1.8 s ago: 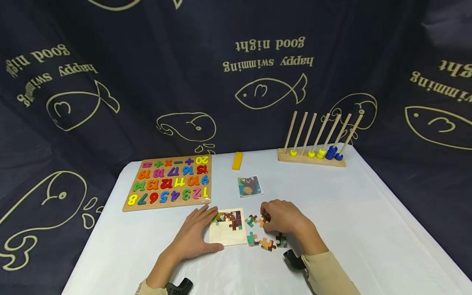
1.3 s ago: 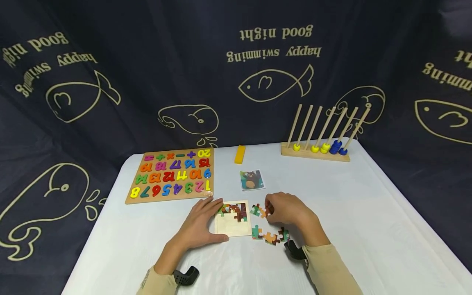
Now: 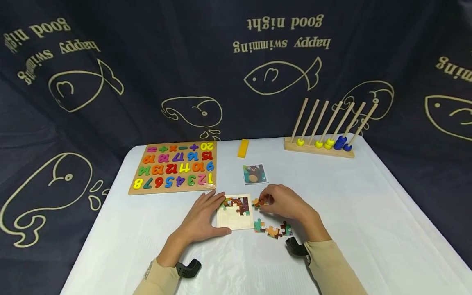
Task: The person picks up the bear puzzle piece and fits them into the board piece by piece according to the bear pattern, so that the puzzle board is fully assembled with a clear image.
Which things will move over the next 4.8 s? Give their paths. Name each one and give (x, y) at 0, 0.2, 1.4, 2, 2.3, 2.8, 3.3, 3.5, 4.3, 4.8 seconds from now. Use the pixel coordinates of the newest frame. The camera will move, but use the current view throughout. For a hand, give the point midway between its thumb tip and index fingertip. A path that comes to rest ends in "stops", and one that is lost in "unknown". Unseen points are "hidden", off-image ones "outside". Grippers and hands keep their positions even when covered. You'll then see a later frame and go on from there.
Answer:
brown bear chest puzzle piece: (260, 202) (254, 203) (240, 205) (236, 208) stops
right hand: (262, 207) (255, 208) (236, 205) (236, 209) (235, 210) (235, 211) (236, 213) (237, 213) (237, 211) (235, 209)

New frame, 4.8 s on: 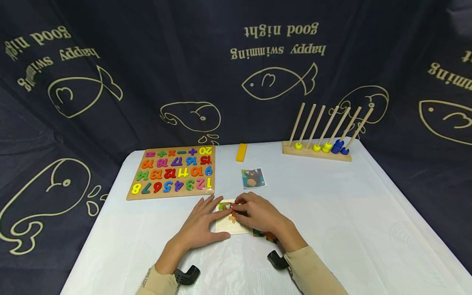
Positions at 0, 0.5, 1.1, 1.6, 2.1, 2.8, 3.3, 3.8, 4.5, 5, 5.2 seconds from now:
green edge puzzle piece: hidden hidden hidden hidden hidden (270, 211) (266, 207) (263, 207) (263, 209) (262, 208) (259, 206)
right hand: (233, 213) (234, 214) (234, 216) (236, 219) (239, 215) (268, 215) (269, 211) (264, 210) (265, 212) (264, 210) (261, 208)

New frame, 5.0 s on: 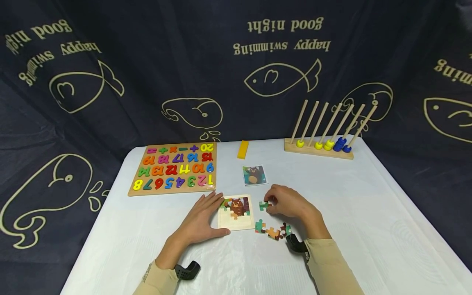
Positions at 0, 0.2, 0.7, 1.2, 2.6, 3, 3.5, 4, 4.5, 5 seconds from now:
green edge puzzle piece: (264, 206) (260, 204) (242, 211) (234, 215) stops
left hand: (227, 215) (228, 217) (233, 218) (234, 219) (233, 224) (233, 225) (233, 225) (232, 223) (231, 220) unknown
right hand: (266, 208) (262, 206) (245, 212) (235, 217) (239, 215) (239, 214) (240, 210) (261, 210) (268, 233) (265, 227)

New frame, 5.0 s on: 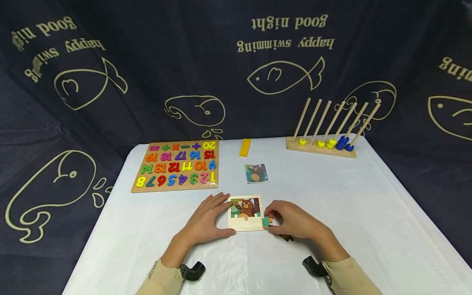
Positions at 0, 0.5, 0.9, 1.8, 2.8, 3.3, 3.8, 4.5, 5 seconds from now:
teal corner puzzle piece: (268, 222) (253, 219) (240, 220) stops
right hand: (268, 225) (252, 222) (240, 221) (241, 216) (240, 215) (240, 216) (240, 216) (238, 212) (238, 212)

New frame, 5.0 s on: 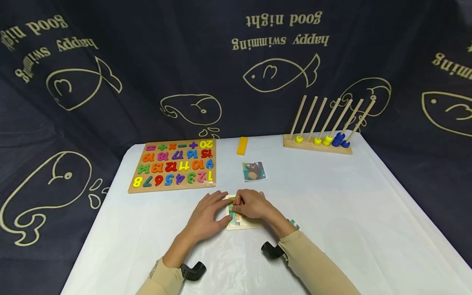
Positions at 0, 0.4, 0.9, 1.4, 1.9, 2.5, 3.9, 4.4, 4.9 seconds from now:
tan bear belly puzzle piece: hidden hidden hidden hidden (283, 230) (276, 214) (273, 211) (264, 208) (246, 216)
right hand: (235, 210) (235, 209) (235, 209) (240, 208) (267, 216) (273, 216) (275, 213) (265, 211) (248, 219)

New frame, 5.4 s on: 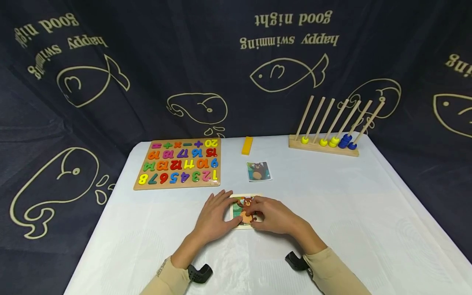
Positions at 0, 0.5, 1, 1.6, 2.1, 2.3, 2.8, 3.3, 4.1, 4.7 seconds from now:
teal and dark brown corner puzzle piece: (297, 227) (297, 227) (297, 227) (297, 227) (293, 222) (291, 218) (266, 216) (261, 216) stops
right hand: (250, 222) (252, 216) (257, 211) (296, 216) (296, 224) (294, 221) (270, 220) (261, 218) stops

